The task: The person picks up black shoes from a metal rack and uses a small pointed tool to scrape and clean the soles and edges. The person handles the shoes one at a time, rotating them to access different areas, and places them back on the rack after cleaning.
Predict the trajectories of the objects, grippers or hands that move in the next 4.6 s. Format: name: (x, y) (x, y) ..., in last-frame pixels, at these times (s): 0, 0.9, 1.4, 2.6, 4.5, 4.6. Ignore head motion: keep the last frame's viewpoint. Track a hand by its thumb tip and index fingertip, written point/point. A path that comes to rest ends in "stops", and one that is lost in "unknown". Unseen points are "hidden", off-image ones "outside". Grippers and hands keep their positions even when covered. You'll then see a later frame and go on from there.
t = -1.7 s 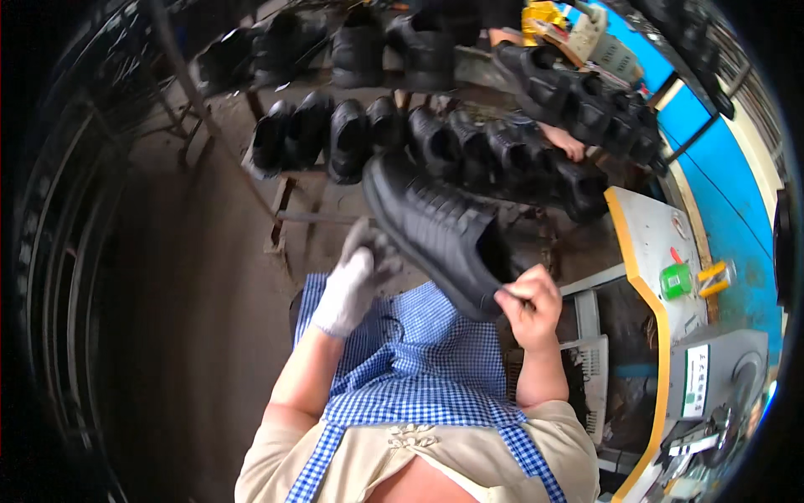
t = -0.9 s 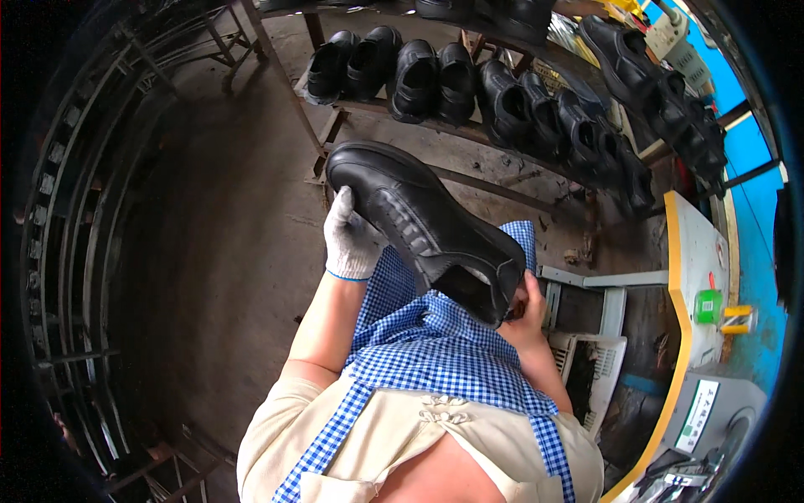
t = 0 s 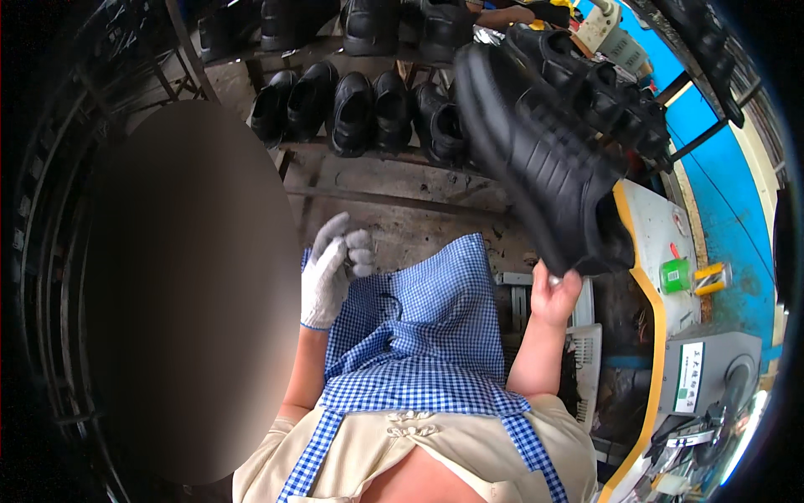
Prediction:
black leather shoe: (543, 161) (514, 45) stops
black leather shoe: (445, 28) (448, 17) (499, 110) (385, 268) (395, 244) (393, 247)
small pointed metal tool: hidden (448, 43) hidden hidden (424, 222) (424, 226)
left hand: (336, 241)/(344, 217) (371, 271)/(378, 258) (368, 260)/(376, 241) (321, 232)/(318, 196) (381, 229)/(397, 215) (386, 236)/(398, 219)
right hand: (564, 270)/(567, 237) (423, 52)/(491, 33) (511, 175)/(534, 153) (451, 327)/(476, 281) (418, 239)/(413, 204) (421, 240)/(413, 212)

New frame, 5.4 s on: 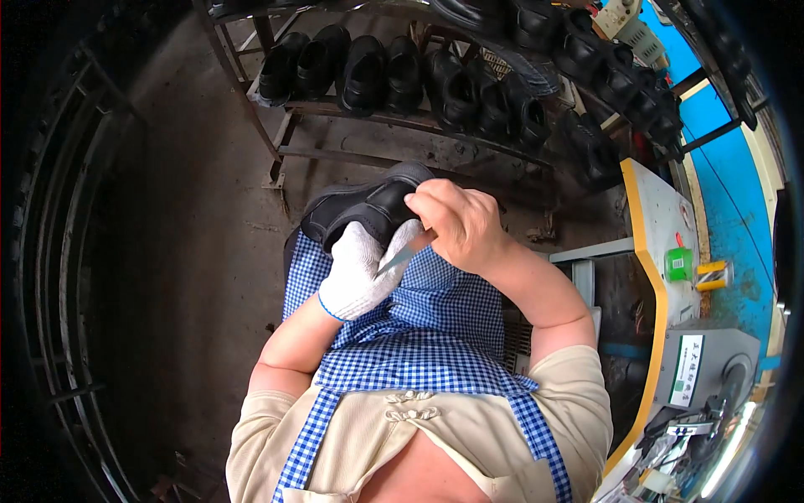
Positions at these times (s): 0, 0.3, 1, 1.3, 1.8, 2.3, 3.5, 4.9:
black leather shoe: (364, 207) (384, 196) (337, 186) (330, 188) (325, 188) (347, 208) (433, 163) outside
black leather shoe: outside outside outside outside outside outside outside (322, 58)
small pointed metal tool: (410, 250) (440, 191) (400, 181) (395, 183) (389, 181) (405, 139) hidden hidden
left hand: (408, 229)/(409, 202) (347, 188)/(383, 175) (359, 189)/(361, 173) (356, 192)/(354, 173) (356, 190)/(353, 173) (380, 210)/(379, 186) (372, 227)/(362, 171) (371, 125)/(357, 120)
right hand: (411, 210)/(411, 191) (424, 200)/(428, 160) (420, 228)/(405, 192) (412, 233)/(399, 195) (405, 232)/(391, 191) (413, 183)/(410, 144) (457, 210)/(434, 214) (406, 114)/(359, 128)

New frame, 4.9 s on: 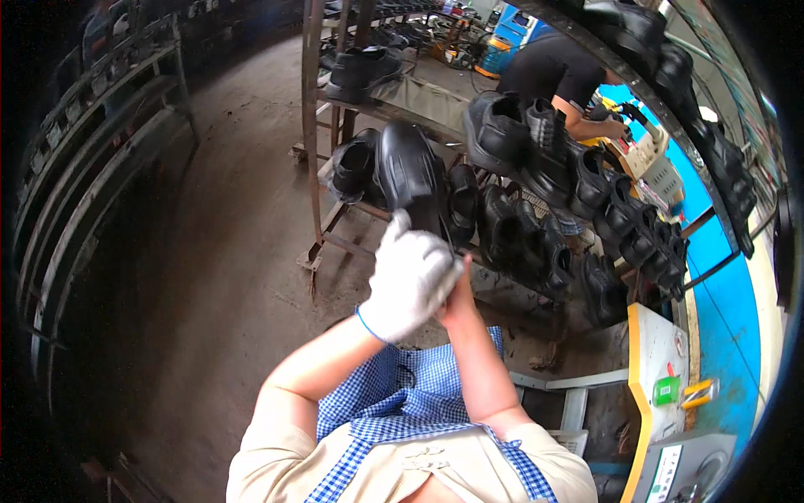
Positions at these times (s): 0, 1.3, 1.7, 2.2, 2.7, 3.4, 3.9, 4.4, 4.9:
black leather shoe: (413, 182) (407, 329) (429, 319) (419, 308) (431, 273) (413, 97) stops
black leather shoe: (354, 163) (354, 163) (354, 163) (354, 163) (354, 163) (354, 163) (355, 161) (346, 162) (352, 182)
small pointed metal tool: hidden hidden (523, 333) (503, 317) (523, 324) (451, 146) (421, 316) (431, 325) hidden
left hand: (454, 270)/(445, 263) (353, 303)/(355, 268) (357, 293)/(363, 276) (354, 307)/(370, 315) (382, 289)/(362, 258) (371, 236)/(365, 214) (346, 187)/(342, 164) (337, 197)/(332, 186) (348, 207)/(343, 200)
right hand: (466, 253)/(421, 252) (467, 380)/(455, 353) (466, 375)/(502, 313) (470, 352)/(478, 301) (464, 352)/(494, 295) (419, 148)/(453, 134) (408, 312)/(404, 311) (419, 323)/(413, 324) (417, 322)/(407, 324)

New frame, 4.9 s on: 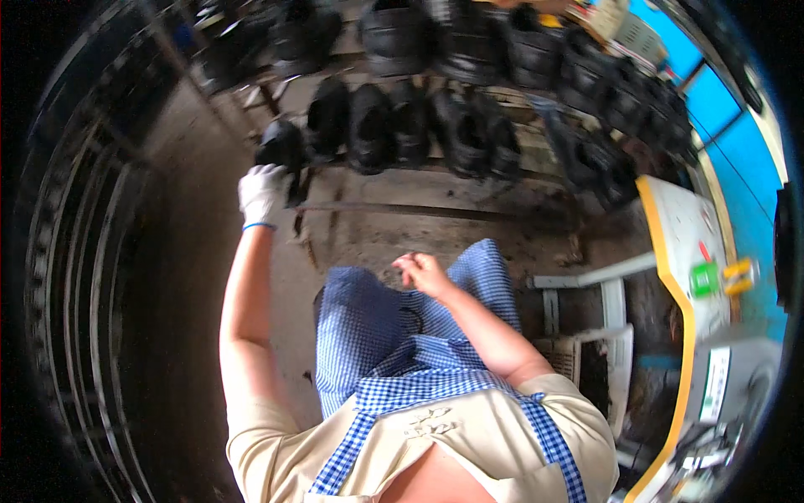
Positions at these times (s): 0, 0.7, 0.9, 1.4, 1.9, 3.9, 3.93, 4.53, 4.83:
black leather shoe: (280, 151) (283, 133) stops
black leather shoe: hidden hidden hidden (623, 173) (611, 241) (399, 332) stops
small pointed metal tool: hidden hidden hidden hidden (620, 268) (435, 303) (434, 307) (425, 307) (440, 308)
left hand: (287, 176)/(282, 171) (315, 201)/(315, 186) (332, 257)/(335, 248) (355, 270)/(360, 261) (405, 285)/(407, 278) (409, 333)/(407, 273) (408, 332)/(404, 272) (406, 337)/(398, 279) (406, 337)/(399, 280)
right hand: (401, 259)/(394, 264) (613, 212)/(618, 202) (631, 205)/(641, 194) (622, 204)/(637, 191) (602, 269)/(607, 279) (464, 317)/(442, 297) (464, 322)/(441, 303) (459, 323)/(433, 310) (475, 321)/(449, 312)

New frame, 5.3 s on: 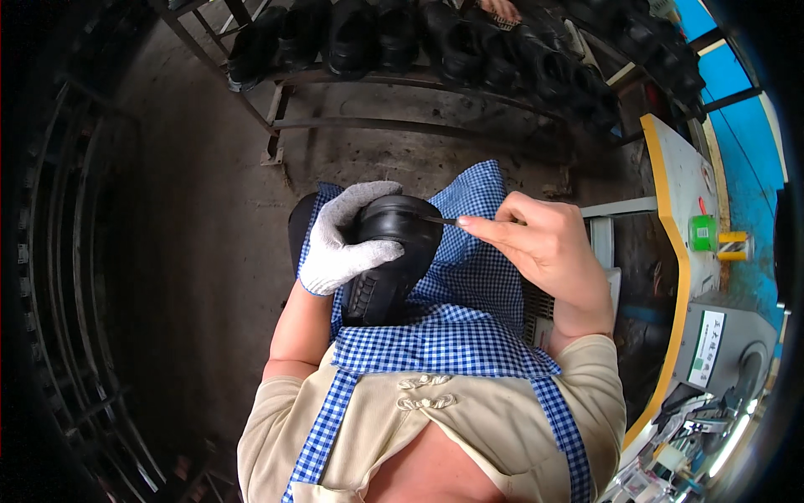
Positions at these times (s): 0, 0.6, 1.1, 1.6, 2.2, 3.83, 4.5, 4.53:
black leather shoe: (389, 255) (391, 253) (391, 257) (387, 260) hidden (370, 206) (404, 178) (403, 179)
small pointed metal tool: (450, 221) (450, 215) (451, 224) (445, 229) (425, 223) hidden (489, 174) (491, 172)
right hand: (487, 236)/(466, 222) (485, 228)/(466, 213) (485, 237)/(467, 222) (481, 243)/(463, 228) (462, 240)/(441, 225) (429, 281)/(452, 194) (447, 210)/(468, 145) (448, 208)/(470, 144)

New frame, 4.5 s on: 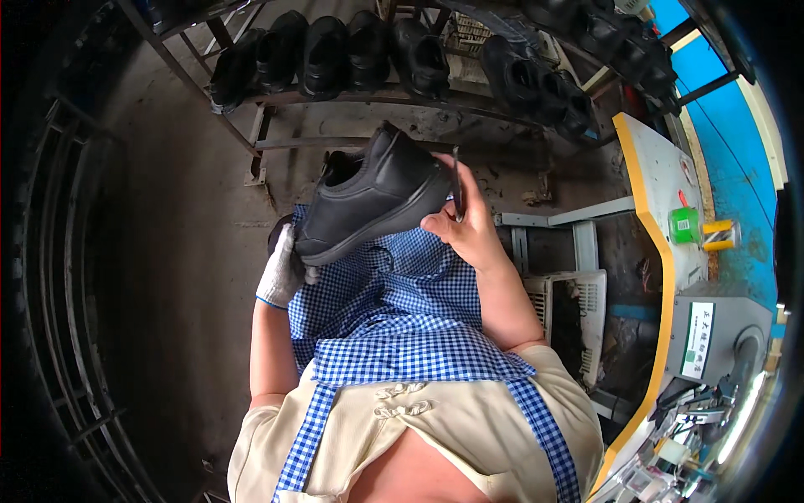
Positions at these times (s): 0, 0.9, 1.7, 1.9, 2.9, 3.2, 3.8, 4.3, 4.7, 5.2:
black leather shoe: (374, 195) (343, 189) (294, 189) (298, 189) (379, 204) (441, 201) (596, 207) (599, 107) stops
black leather shoe: (574, 103) (574, 103) (574, 103) (574, 103) (574, 103) (574, 103) (574, 103) (574, 103) (574, 103) (584, 126)
small pointed metal tool: (456, 184) (435, 154) (357, 174) (357, 175) (425, 221) (456, 248) (529, 196) (560, 172) (576, 160) (591, 161)
left hand: (286, 225)/(315, 232) (312, 185)/(344, 173) (321, 193)/(325, 173) (322, 195)/(321, 174) (380, 216)/(393, 207) (449, 256)/(450, 255) (479, 241)/(481, 227) (375, 235)/(375, 228) (380, 243)/(379, 237) (384, 252)/(387, 246)
right hand: (414, 221)/(436, 158) (413, 192)/(419, 132) (387, 222)/(365, 181) (387, 221)/(365, 181) (419, 240)/(414, 186) (452, 279)/(459, 217) (551, 255)/(575, 256) (581, 141)/(595, 151) (562, 147)/(574, 153) (558, 144)/(586, 155)

